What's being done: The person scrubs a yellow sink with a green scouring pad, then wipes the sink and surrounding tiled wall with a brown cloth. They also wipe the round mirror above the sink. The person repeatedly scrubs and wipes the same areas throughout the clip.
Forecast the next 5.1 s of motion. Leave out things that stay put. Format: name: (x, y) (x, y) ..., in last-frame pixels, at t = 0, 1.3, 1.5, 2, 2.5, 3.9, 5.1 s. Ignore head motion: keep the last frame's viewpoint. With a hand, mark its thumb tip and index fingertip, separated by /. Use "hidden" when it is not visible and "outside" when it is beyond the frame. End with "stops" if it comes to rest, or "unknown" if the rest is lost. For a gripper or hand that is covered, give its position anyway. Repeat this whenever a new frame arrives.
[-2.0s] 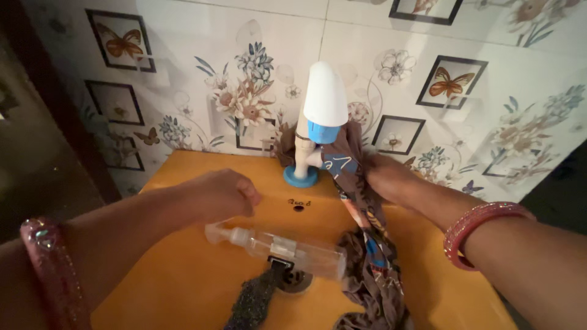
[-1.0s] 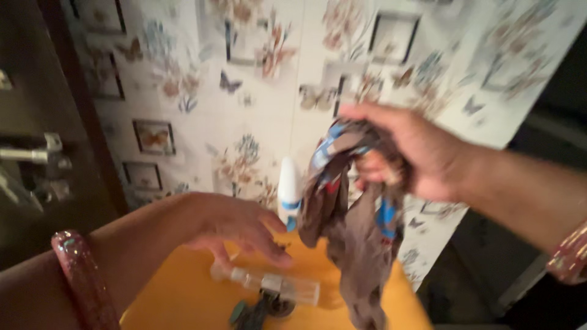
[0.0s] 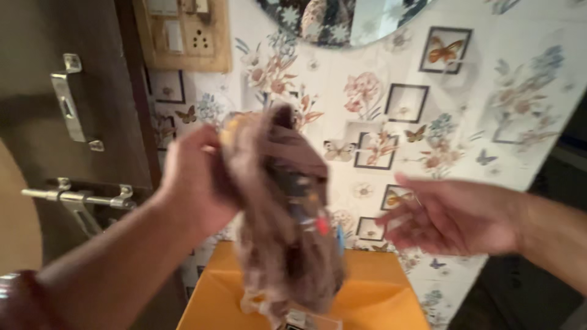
brown patterned cloth: (280, 211) outside outside outside outside hidden hidden
dark green scouring pad: hidden outside outside (349, 277) (336, 233) (408, 225) (346, 227)
left hand: (228, 133)/(259, 131) (219, 303)/(231, 297) (209, 305)/(223, 295) (262, 236)/(271, 240) (288, 250)/(304, 255) (329, 175)/(330, 184) (268, 226)/(269, 233)
right hand: (399, 175)/(382, 220) outside outside (332, 266)/(342, 265) (335, 235)/(339, 233) (371, 217)/(383, 226) (334, 233)/(343, 230)

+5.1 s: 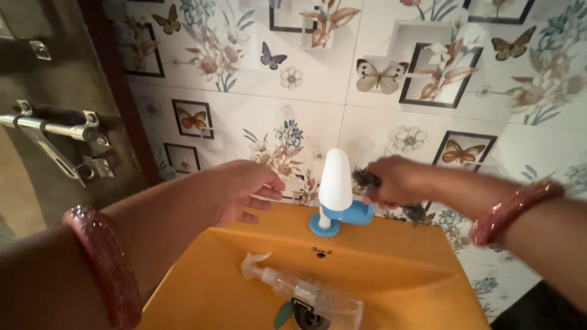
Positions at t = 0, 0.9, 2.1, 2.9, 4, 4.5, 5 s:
dark green scouring pad: (381, 191) (258, 209) (258, 216) hidden hidden (248, 223) (405, 242)
left hand: (277, 184)/(280, 194) (257, 215)/(263, 210) (224, 201)/(230, 189) (226, 202)/(223, 184) (221, 202)/(222, 186) (226, 208)/(229, 193) (281, 133)/(295, 130)
right hand: (363, 199)/(375, 196) (266, 224)/(260, 206) (258, 221)/(254, 218) (239, 223)/(239, 218) (236, 224)/(231, 219) (252, 228)/(247, 223) (398, 252)/(392, 230)

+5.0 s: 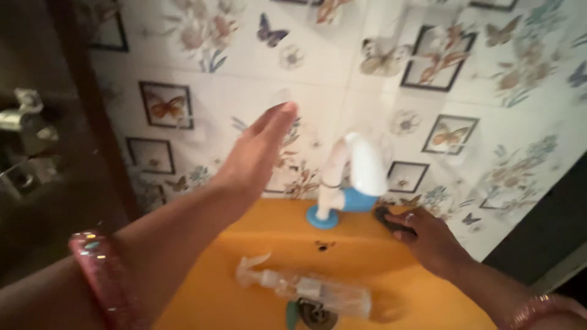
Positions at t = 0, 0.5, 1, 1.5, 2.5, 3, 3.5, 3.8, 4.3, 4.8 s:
dark green scouring pad: (393, 221) (412, 166) (303, 155) (325, 135) (346, 172) (355, 189) (343, 176) (367, 178) (349, 175) (385, 140)
white and blue faucet: (350, 179) (346, 189) (348, 185) (348, 185) (348, 185) (339, 179) (325, 185) (326, 186) (325, 188) (321, 192)
left hand: (289, 111)/(292, 111) (350, 136)/(346, 148) (291, 142)/(315, 159) (314, 90)/(328, 108) (361, 126)/(326, 125) (334, 135)/(330, 158) (336, 160)/(343, 166) (338, 161)/(345, 166) (338, 160)/(347, 166) (338, 167)/(348, 175)
right hand: (387, 231)/(379, 212) (404, 164)/(393, 157) (311, 147)/(304, 160) (315, 140)/(302, 150) (323, 156)/(311, 153) (350, 181)/(347, 176) (338, 169)/(336, 172) (359, 166)/(360, 154) (369, 161)/(349, 171) (394, 120)/(381, 135)

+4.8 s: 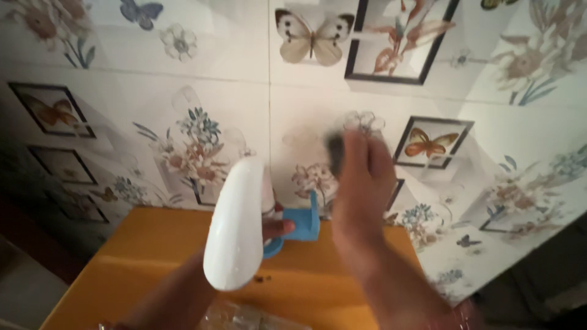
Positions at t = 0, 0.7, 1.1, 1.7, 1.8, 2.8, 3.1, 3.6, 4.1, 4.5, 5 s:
dark green scouring pad: (336, 153) (290, 225) (282, 225) (325, 228) (354, 230) (290, 201) (276, 162) (301, 237) (244, 164) (239, 181) outside
white and blue faucet: (243, 225) (240, 217) (237, 216) (245, 212) (249, 213) (246, 185) (291, 234) (265, 210) (269, 229) (267, 214) (267, 214)
left hand: (279, 186)/(302, 190) (281, 188)/(302, 195) (279, 191)/(299, 198) (288, 200)/(304, 212) (290, 205)/(306, 218) (204, 114)/(257, 129) (229, 115)/(259, 129) (220, 143)/(269, 147) (189, 147)/(232, 164) (198, 164)/(229, 183) (236, 223)/(246, 212)
right hand: (346, 128)/(332, 145) (332, 184)/(323, 188) (319, 180)/(312, 187) (307, 220)/(335, 216) (340, 224)/(352, 239) (255, 163)/(275, 204) (259, 145)/(250, 167) (243, 230)/(294, 210) (227, 157)/(226, 173) (224, 162)/(226, 182) outside

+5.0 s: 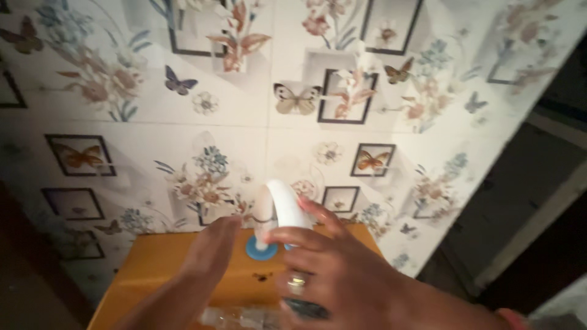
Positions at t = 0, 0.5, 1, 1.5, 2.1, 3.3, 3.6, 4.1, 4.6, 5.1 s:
dark green scouring pad: (307, 309) (333, 230) (352, 225) (331, 228) (380, 321) (207, 258) (183, 248) (186, 242) outside outside
left hand: (241, 233)/(243, 226) (271, 254)/(257, 236) (263, 259)/(253, 245) (268, 253)/(260, 241) (255, 253)/(241, 232) (123, 313)/(138, 269) (120, 316)/(131, 261) (131, 288)/(117, 258) (69, 328)/(118, 308) outside/(113, 314)
right hand: (286, 307)/(292, 292) (350, 251)/(337, 227) (355, 230)/(344, 222) (335, 234)/(319, 218) (374, 323)/(371, 320) (220, 266)/(213, 253) (187, 258)/(186, 247) (201, 255)/(187, 238) outside outside

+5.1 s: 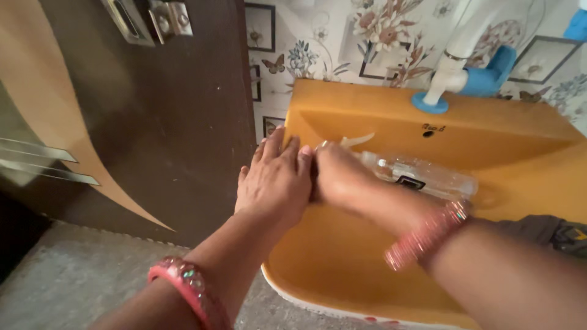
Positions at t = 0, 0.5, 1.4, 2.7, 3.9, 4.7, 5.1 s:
dark green scouring pad: (315, 179) (530, 275) hidden (522, 200) (341, 192) (312, 137) (396, 169)
clear spray bottle: (417, 174) (417, 174) (417, 174) (417, 174) (417, 174) (417, 174) (500, 187)
left hand: (302, 150)/(292, 135) (314, 226)/(300, 185) (304, 222)/(296, 176) (343, 221)/(328, 190) (325, 179)/(315, 139) (319, 168)/(310, 136) (314, 174)/(305, 146)
right hand: (301, 190)/(311, 187) (551, 283)/(514, 263) (467, 276)/(456, 261) (516, 213)/(513, 205) (354, 179)/(341, 177) (319, 162)/(304, 139) (408, 173)/(396, 157)

